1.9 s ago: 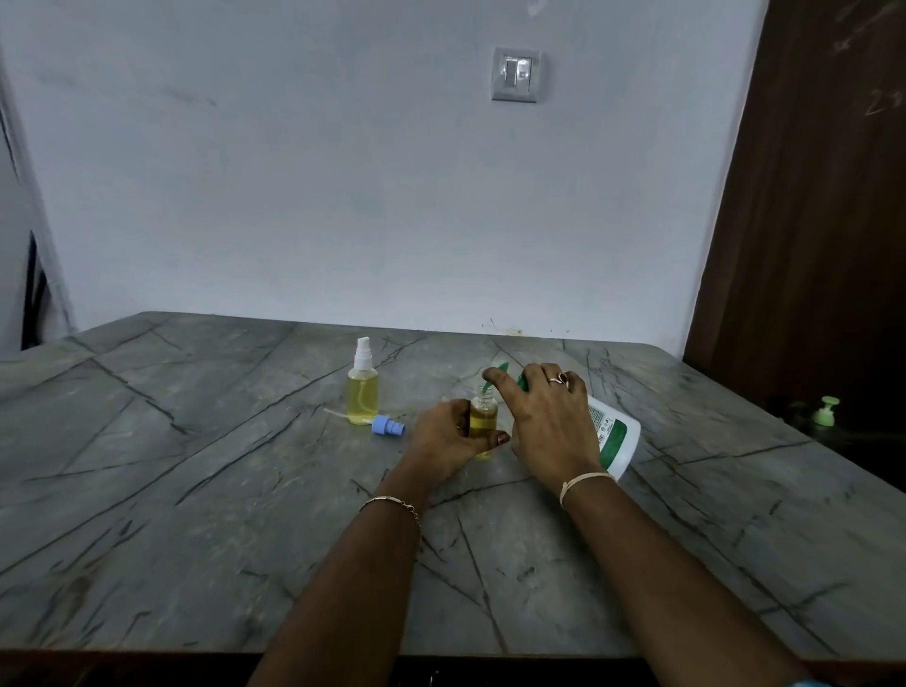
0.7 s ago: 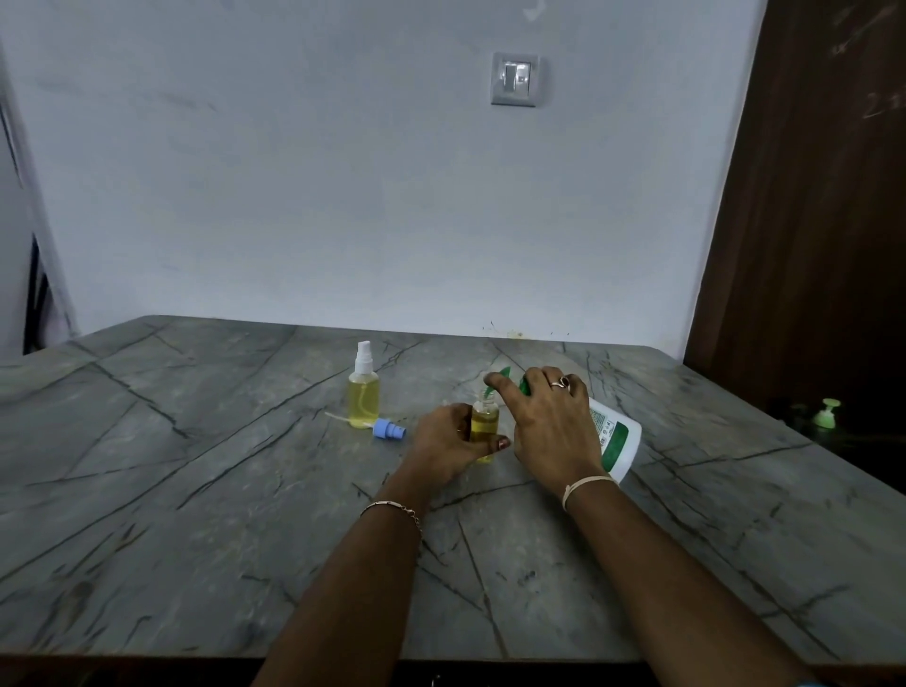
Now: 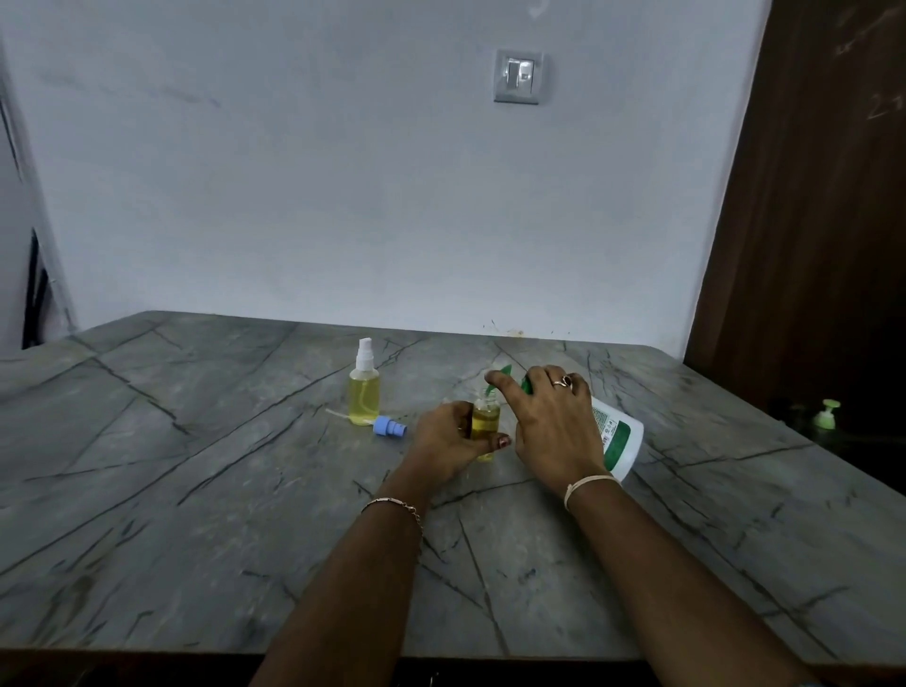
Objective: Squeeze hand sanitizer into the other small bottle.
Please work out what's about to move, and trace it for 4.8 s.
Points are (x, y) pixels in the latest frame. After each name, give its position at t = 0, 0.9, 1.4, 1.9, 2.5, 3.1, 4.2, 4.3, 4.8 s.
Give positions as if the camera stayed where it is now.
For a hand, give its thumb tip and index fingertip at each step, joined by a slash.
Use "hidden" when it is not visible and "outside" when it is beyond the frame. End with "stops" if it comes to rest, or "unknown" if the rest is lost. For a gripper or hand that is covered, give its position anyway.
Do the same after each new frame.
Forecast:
white and green sanitizer pump bottle: (582, 425) (580, 424) (579, 423) (581, 424) (581, 425) (582, 425) (577, 405) stops
right hand: (527, 428)/(499, 372) (524, 429)/(499, 370) (523, 426)/(497, 371) (523, 425)/(497, 369) (523, 429)/(500, 372) (525, 429)/(500, 372) (550, 374)/(594, 330) (553, 372)/(585, 340) (551, 377)/(591, 337)

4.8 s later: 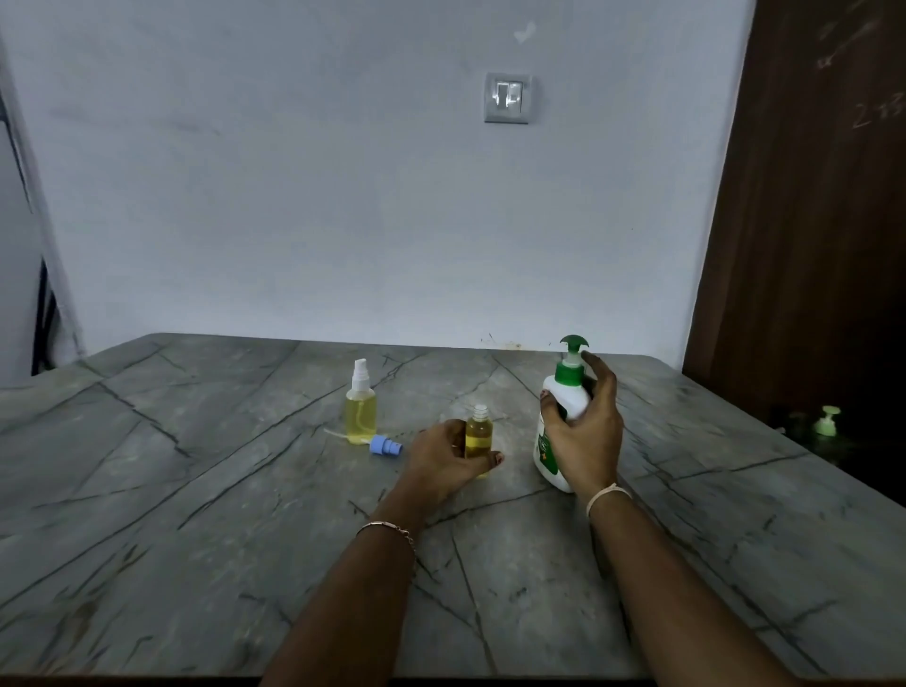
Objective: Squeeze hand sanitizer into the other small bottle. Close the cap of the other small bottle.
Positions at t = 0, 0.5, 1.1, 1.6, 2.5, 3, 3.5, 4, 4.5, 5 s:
small clear bottle of amber liquid: (478, 441) (479, 439) (409, 461) (360, 461) (356, 461) (398, 462) (439, 450) (437, 436) stops
blue spray cap with tube: (384, 446) (384, 446) (386, 446) (388, 445) (415, 442) (482, 408) (503, 371) (498, 349) (484, 359) (486, 348)
left hand: (502, 454)/(481, 440) (500, 457)/(481, 443) (437, 479)/(414, 465) (381, 479)/(367, 452) (377, 478)/(363, 451) (420, 481)/(396, 450) (458, 467)/(438, 436) (455, 452)/(441, 422) stops
right hand: (542, 394)/(581, 354) (529, 399)/(600, 347) (465, 442)/(461, 426) (377, 473)/(378, 424) (405, 451)/(410, 437) (465, 411)/(474, 408) (488, 376)/(493, 369) (492, 351)/(507, 327) (483, 361)/(489, 337) (485, 355)/(495, 326)

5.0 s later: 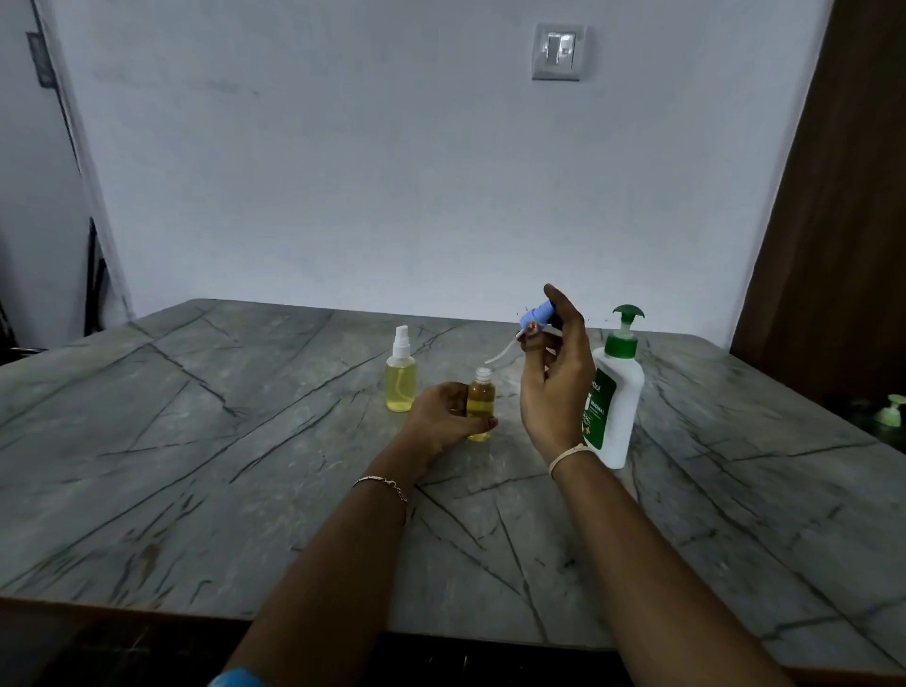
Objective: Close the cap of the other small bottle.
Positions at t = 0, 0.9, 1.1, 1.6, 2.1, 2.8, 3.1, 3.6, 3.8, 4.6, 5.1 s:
blue spray cap with tube: (535, 317) (482, 360) (483, 363) stops
right hand: (536, 324)/(547, 294) (483, 371)/(482, 334) (484, 374)/(481, 341) (481, 377)/(480, 346) (498, 357)/(494, 344) (503, 364)/(488, 351) (503, 360)/(489, 347) (503, 362)/(487, 347) (491, 366)/(482, 348) (482, 369)/(483, 353) (483, 365)/(482, 352)

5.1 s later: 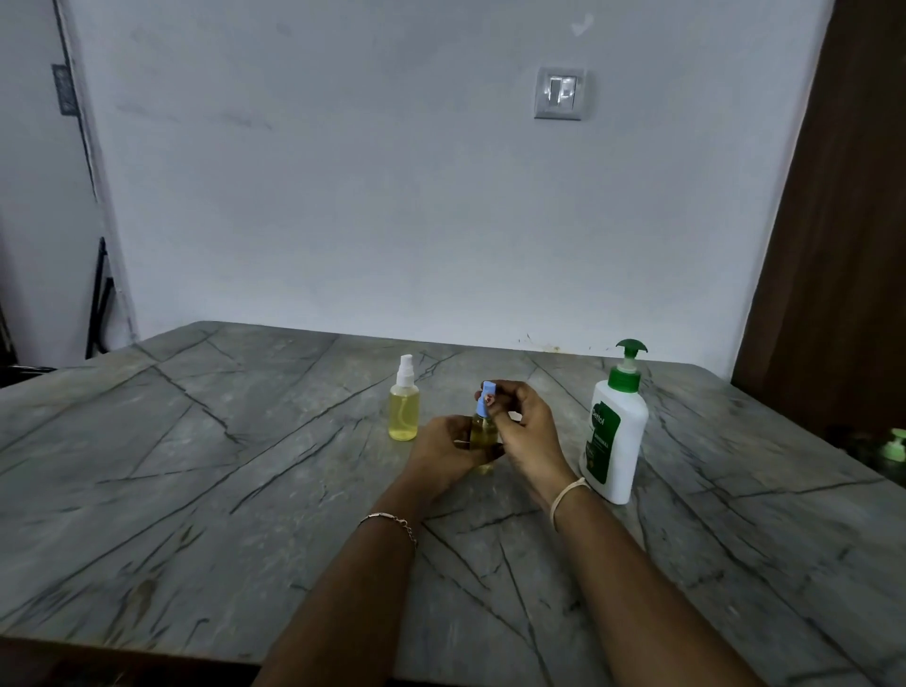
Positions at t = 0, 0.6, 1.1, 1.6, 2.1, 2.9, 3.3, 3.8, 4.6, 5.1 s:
small clear bottle of amber liquid: (483, 439) (484, 440) (483, 440) (486, 446) (485, 451) (489, 478) (491, 486) (494, 489) hidden hidden
blue spray cap with tube: (486, 398) (487, 399) (485, 400) (489, 403) (488, 406) (492, 427) (499, 441) hidden hidden hidden
left hand: (502, 452)/(495, 431) (503, 450)/(492, 428) (501, 448)/(491, 439) (499, 465)/(502, 445) (499, 472)/(491, 455) (507, 502)/(503, 478) (510, 509)/(514, 483) (499, 511)/(507, 483) (488, 486)/(494, 480) (485, 478)/(486, 474)
right hand: (487, 395)/(486, 382) (487, 394)/(484, 387) (482, 404)/(477, 388) (480, 411)/(488, 399) (475, 412)/(491, 409) (472, 435)/(495, 432) (462, 408)/(475, 421) (480, 372)/(486, 405) (510, 364)/(484, 407) (512, 366)/(486, 405)

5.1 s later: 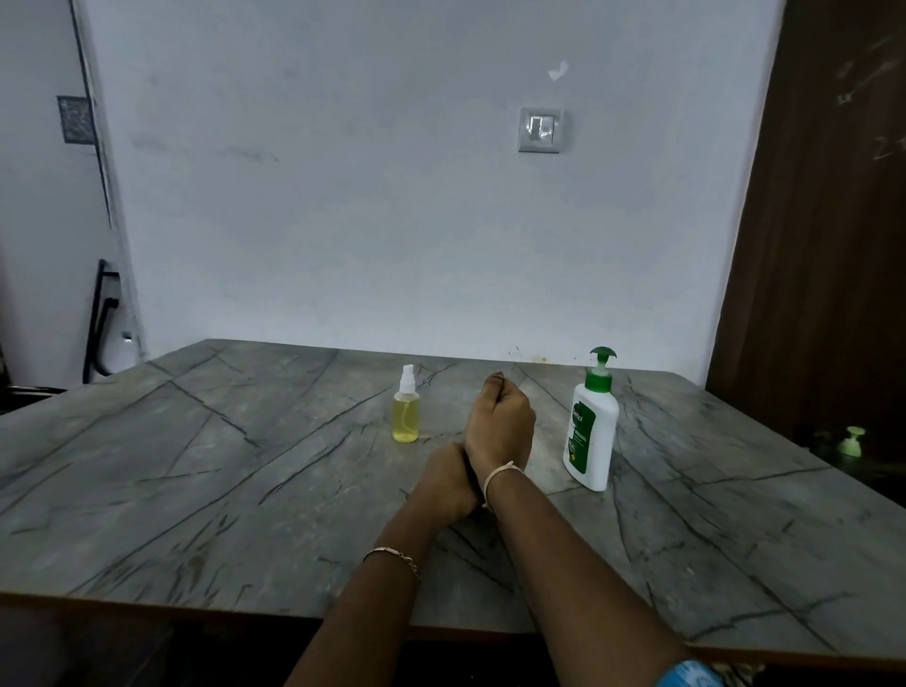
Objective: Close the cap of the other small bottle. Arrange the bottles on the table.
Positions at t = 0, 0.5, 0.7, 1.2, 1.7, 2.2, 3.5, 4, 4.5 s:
small clear bottle of amber liquid: hidden (483, 477) (490, 476) (498, 474) (497, 476) (493, 470) (481, 412) stops
blue spray cap with tube: hidden hidden hidden (501, 433) (501, 432) (497, 424) (486, 379) stops
left hand: (480, 470)/(481, 467) (503, 492)/(499, 463) (509, 495)/(501, 465) (507, 501)/(501, 470) (488, 518)/(483, 477) (452, 480)/(446, 464) (428, 420)/(400, 400) stops
right hand: (501, 372)/(480, 406) (486, 385)/(482, 417) (488, 391)/(477, 419) (476, 456)/(484, 447) (481, 495)/(494, 467) (480, 485)/(495, 462) (471, 423)/(483, 403) stops

